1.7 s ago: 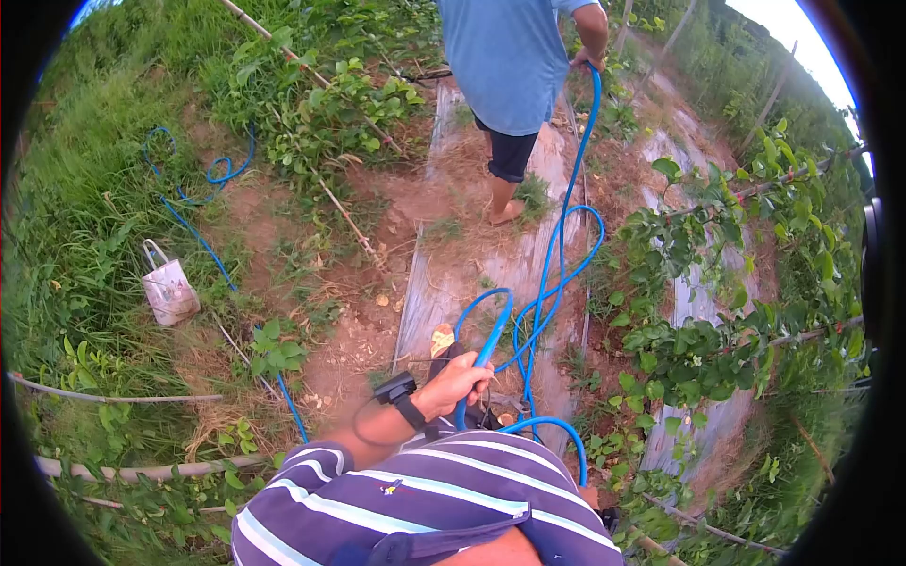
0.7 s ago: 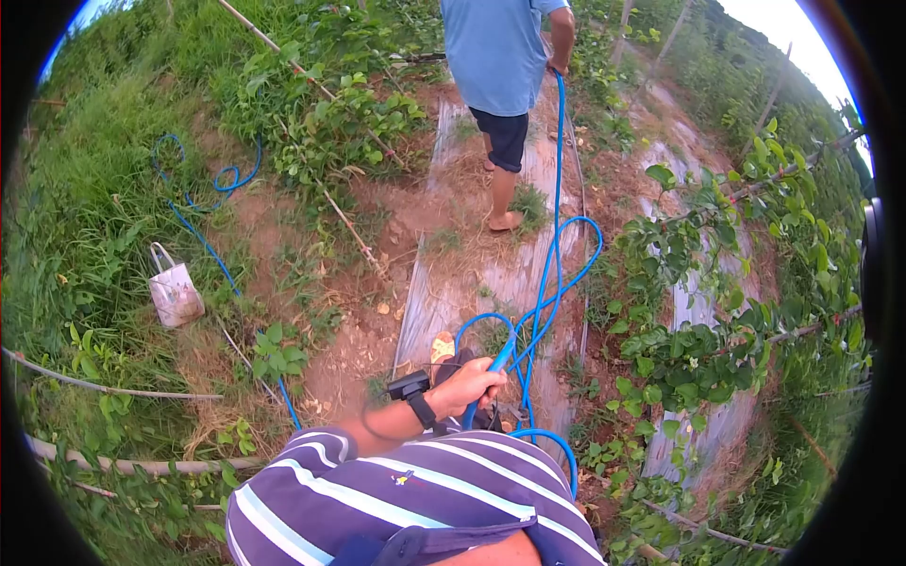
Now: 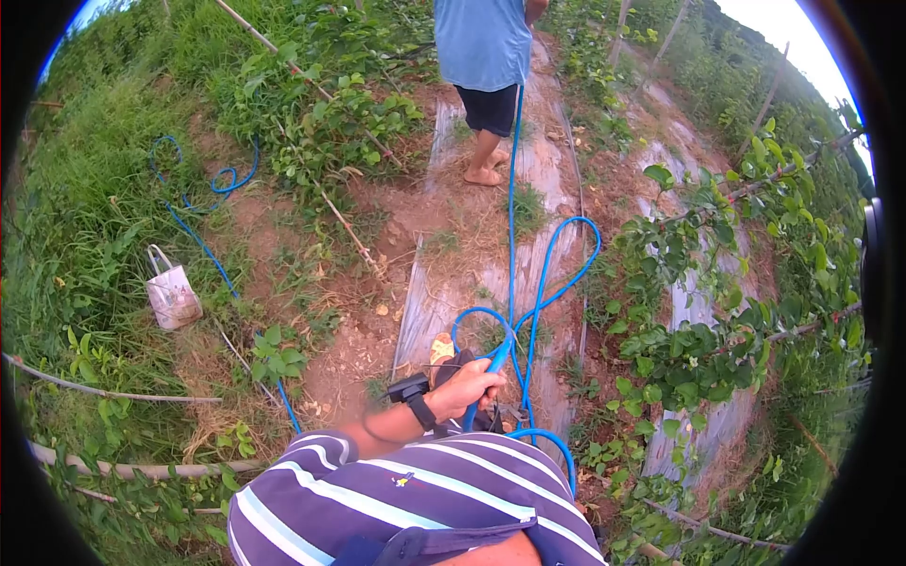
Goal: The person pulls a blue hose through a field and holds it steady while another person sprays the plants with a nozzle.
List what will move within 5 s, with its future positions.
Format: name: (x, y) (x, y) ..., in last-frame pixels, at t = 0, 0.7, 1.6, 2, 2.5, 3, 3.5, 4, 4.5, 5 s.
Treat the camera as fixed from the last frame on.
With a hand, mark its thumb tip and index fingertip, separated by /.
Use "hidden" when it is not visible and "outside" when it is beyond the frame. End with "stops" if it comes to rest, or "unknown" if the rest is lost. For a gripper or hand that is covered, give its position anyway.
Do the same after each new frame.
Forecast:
blue hose: (501, 355) (485, 345) (489, 350) (487, 350) (485, 350) (487, 352) (486, 351) (490, 357) (535, 430) (561, 363)
left hand: (503, 379)/(504, 378) (496, 370)/(495, 368) (494, 375)/(493, 374) (493, 376)/(492, 375) (489, 375)/(488, 374) (491, 375)/(490, 374) (491, 378)/(490, 376) (501, 377)/(499, 378) (502, 349)/(501, 354) (498, 303)/(500, 309)
right hand: (556, 510)/(557, 511) (561, 505)/(558, 507) (559, 506)/(559, 509) (555, 503)/(555, 508) (558, 502)/(558, 508) (555, 504)/(558, 509) (560, 503)/(561, 509) (576, 484)/(576, 488) (635, 409)/(635, 414) (642, 363)/(640, 372)

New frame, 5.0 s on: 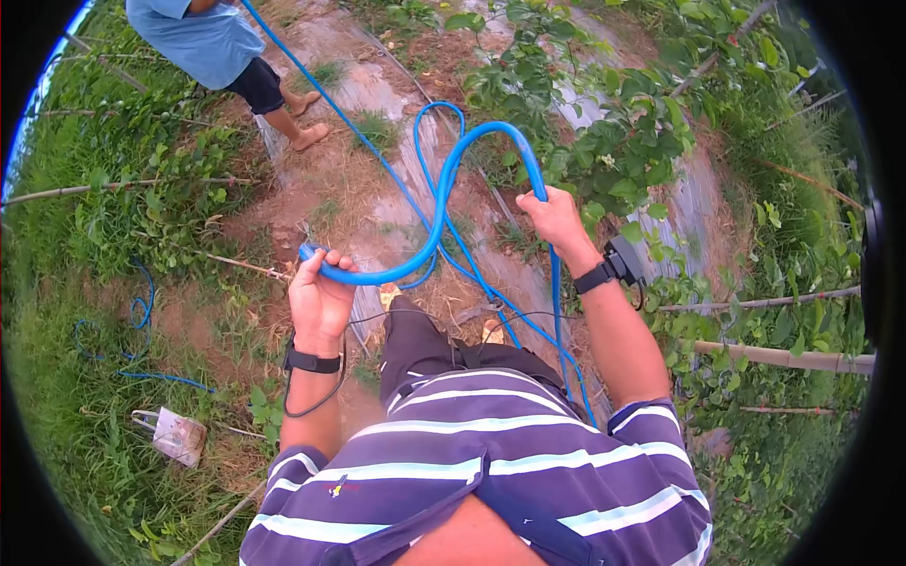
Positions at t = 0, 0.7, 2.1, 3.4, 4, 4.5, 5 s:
blue hose: (422, 258) (453, 319) (431, 331) (389, 275) (388, 300) (373, 300) (381, 300)
left hand: (318, 250)/(323, 254) (361, 281)/(364, 283) (349, 295)/(354, 297) (384, 298)/(385, 300) (381, 315)/(384, 314) (372, 319)/(372, 319) (383, 318)/(383, 316)
right hand: (521, 199)/(527, 208) (539, 283)/(542, 277) (535, 297)/(539, 298) (561, 341)/(562, 342) (558, 349)/(560, 349) (550, 347)/(555, 347) (556, 352)/(561, 353)

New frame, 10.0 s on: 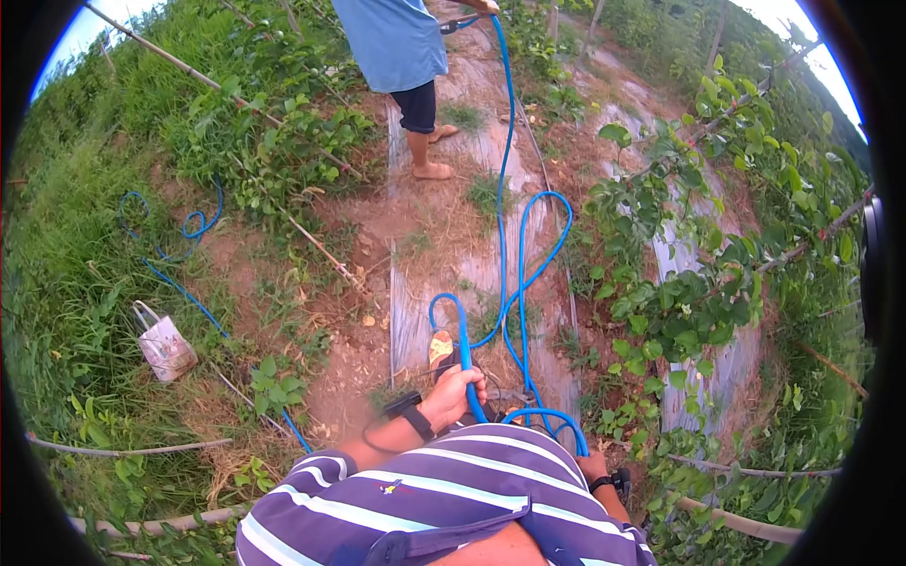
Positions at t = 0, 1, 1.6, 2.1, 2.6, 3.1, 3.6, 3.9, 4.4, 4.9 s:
blue hose: (466, 355) (470, 356) (476, 405) (474, 384) (462, 380) (471, 375) (465, 373) (456, 372) stops

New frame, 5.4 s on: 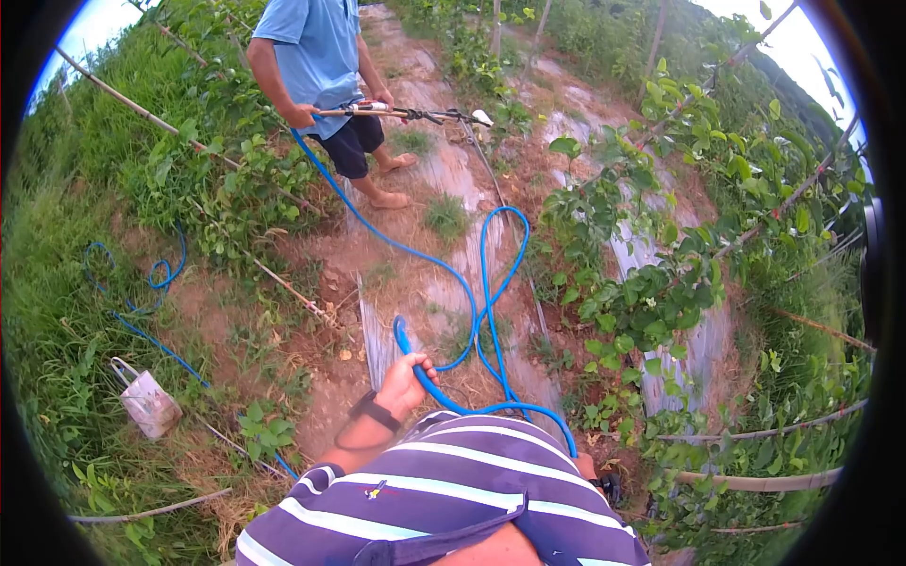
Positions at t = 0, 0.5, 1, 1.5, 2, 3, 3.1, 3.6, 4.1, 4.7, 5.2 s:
blue hose: (446, 402) (445, 400) (444, 401) (449, 405) (456, 412) (456, 413) (458, 414) (459, 413) (459, 417) stops
left hand: (422, 355)/(424, 357) (421, 356)/(425, 359) (425, 360)/(428, 364) (433, 362)/(436, 365) (433, 364)/(436, 371) (427, 367)/(430, 370) (428, 367)/(431, 372) (432, 366)/(433, 369) (415, 364)/(417, 369) stops

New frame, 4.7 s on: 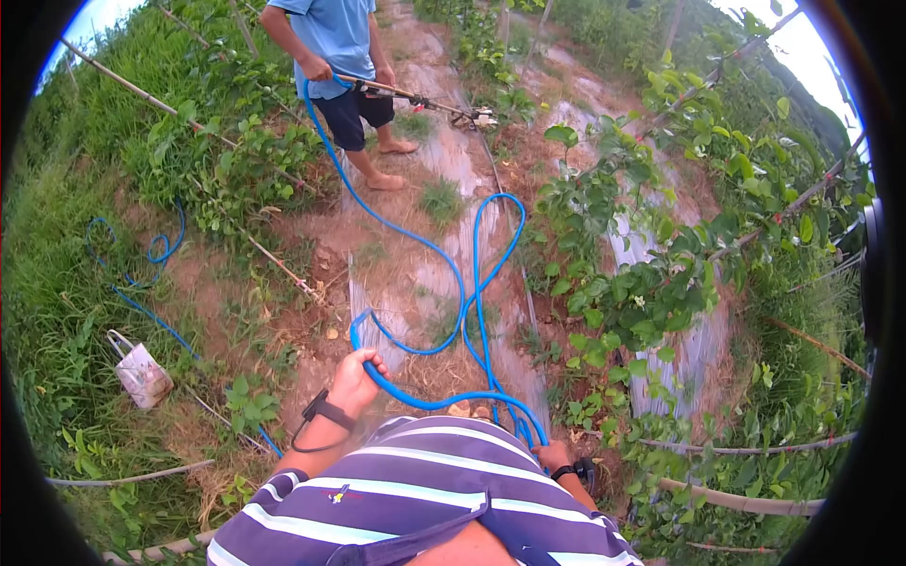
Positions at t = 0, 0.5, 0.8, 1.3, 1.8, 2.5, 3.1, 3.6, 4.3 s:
blue hose: (426, 405) (426, 406) (427, 411) (429, 400) (420, 388) (383, 337) (382, 311) (374, 323) (364, 326)
left hand: (372, 349)/(373, 354) (377, 348)/(378, 354) (377, 357)/(379, 365) (360, 345)/(362, 350) (348, 334)/(349, 339) (320, 275)/(320, 276) (315, 241)/(316, 245) (314, 261)/(314, 266) (307, 268)/(307, 273)
right hand: (533, 448)/(538, 451) (533, 451)/(537, 454) (532, 456)/(537, 458) (539, 447)/(542, 450) (536, 433)/(540, 435) (523, 402)/(528, 408) (512, 374)/(518, 379) (511, 380)/(517, 385) (500, 387)/(507, 390)

